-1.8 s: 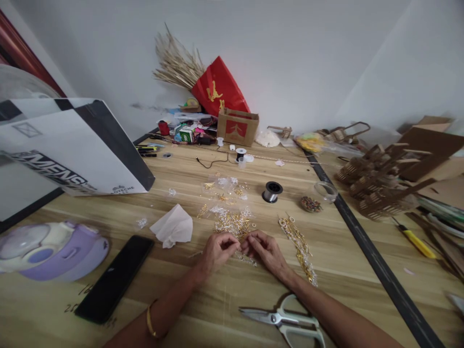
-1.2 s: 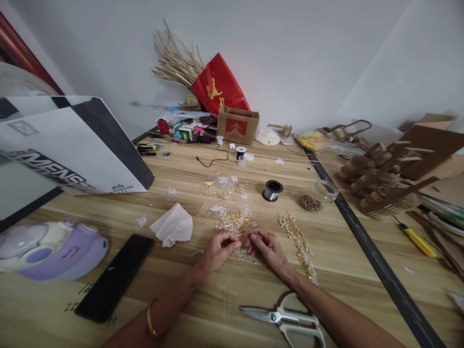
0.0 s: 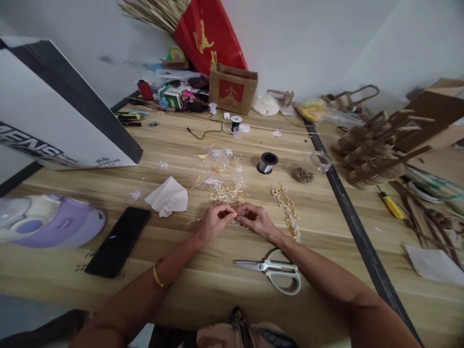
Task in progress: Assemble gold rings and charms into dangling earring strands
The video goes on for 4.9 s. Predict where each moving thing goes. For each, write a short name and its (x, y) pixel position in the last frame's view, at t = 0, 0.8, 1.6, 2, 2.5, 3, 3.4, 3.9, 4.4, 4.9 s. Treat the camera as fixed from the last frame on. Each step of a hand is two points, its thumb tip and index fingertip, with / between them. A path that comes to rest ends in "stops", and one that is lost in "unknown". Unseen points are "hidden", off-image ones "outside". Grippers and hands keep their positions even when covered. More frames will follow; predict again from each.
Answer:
right hand: (237, 220)/(237, 217) (239, 215)/(239, 216) (239, 214)/(240, 217) (240, 215)/(241, 217) (239, 215)/(240, 217) (251, 202)/(243, 212) (256, 199)/(250, 215) (253, 202)/(254, 212) (265, 213)/(260, 202) (241, 216)/(241, 210)

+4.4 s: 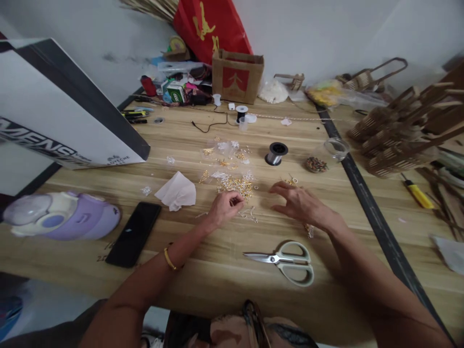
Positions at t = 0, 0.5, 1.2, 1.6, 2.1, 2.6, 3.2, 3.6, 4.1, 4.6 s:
right hand: (274, 206)/(269, 194) (249, 209)/(249, 202) (270, 197)/(268, 193) (250, 209)/(249, 207) (255, 204)/(253, 204) (257, 201)/(255, 202) (256, 199)/(255, 200) (255, 199)/(254, 200) (252, 205)/(250, 206) (256, 203)/(254, 205)

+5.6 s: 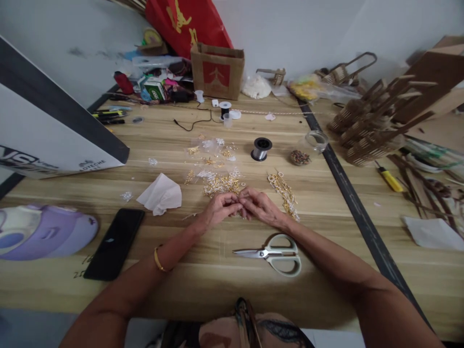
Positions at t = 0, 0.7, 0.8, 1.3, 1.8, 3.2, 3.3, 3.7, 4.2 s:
left hand: (245, 207)/(241, 209) (235, 206)/(235, 209) (236, 207)/(235, 209) (237, 206)/(236, 209) (234, 207)/(235, 209) (233, 198)/(232, 201) stops
right hand: (242, 202)/(240, 204) (252, 203)/(254, 211) (253, 204)/(252, 208) (244, 216)/(239, 213) (256, 214)/(252, 217) (253, 202)/(249, 201) (255, 201)/(251, 200) (256, 208)/(253, 208) (255, 207)/(255, 210)

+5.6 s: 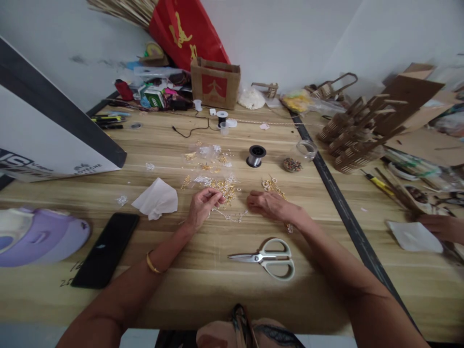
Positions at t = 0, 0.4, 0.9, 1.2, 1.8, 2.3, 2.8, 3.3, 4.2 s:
thin beaded strand on clear thread: (231, 216) (231, 216) (231, 215) (232, 215) (234, 217) (234, 217) (234, 218) (240, 216) (237, 215)
left hand: (223, 194)/(222, 196) (225, 195)/(224, 197) (228, 189)/(227, 192) (233, 194)/(234, 195) (237, 201)/(238, 201) (236, 202)/(237, 201) (236, 201)/(236, 202) (235, 216)/(234, 216) (235, 205)/(232, 206)
right hand: (252, 207)/(253, 209) (254, 206)/(256, 210) (251, 206)/(251, 207) (237, 207)/(232, 199) (237, 205)/(236, 204) (238, 204)/(237, 204) (238, 204)/(238, 206) (245, 194)/(245, 197) (248, 191)/(246, 195)

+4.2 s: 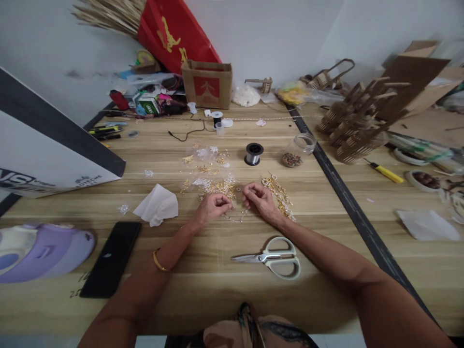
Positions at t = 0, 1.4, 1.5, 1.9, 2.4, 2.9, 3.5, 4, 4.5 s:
right hand: (246, 191)/(245, 195) (246, 191)/(246, 194) (246, 191)/(247, 194) (247, 189)/(248, 192) (248, 189)/(248, 192) (254, 181)/(251, 187) (246, 207)/(246, 211) (246, 206)/(246, 208) (247, 201)/(246, 202)

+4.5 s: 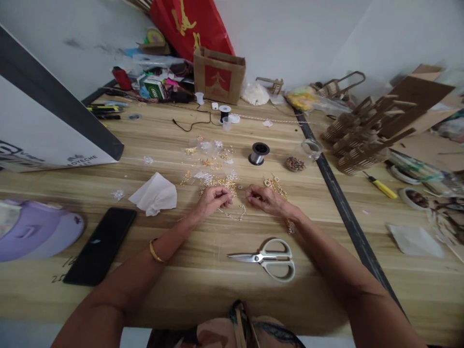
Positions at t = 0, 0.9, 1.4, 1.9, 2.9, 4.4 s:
left hand: (234, 196)/(231, 200) (235, 196)/(232, 199) (233, 193)/(230, 196) (233, 194)/(231, 199) (231, 191)/(229, 194) (242, 203)/(238, 206)

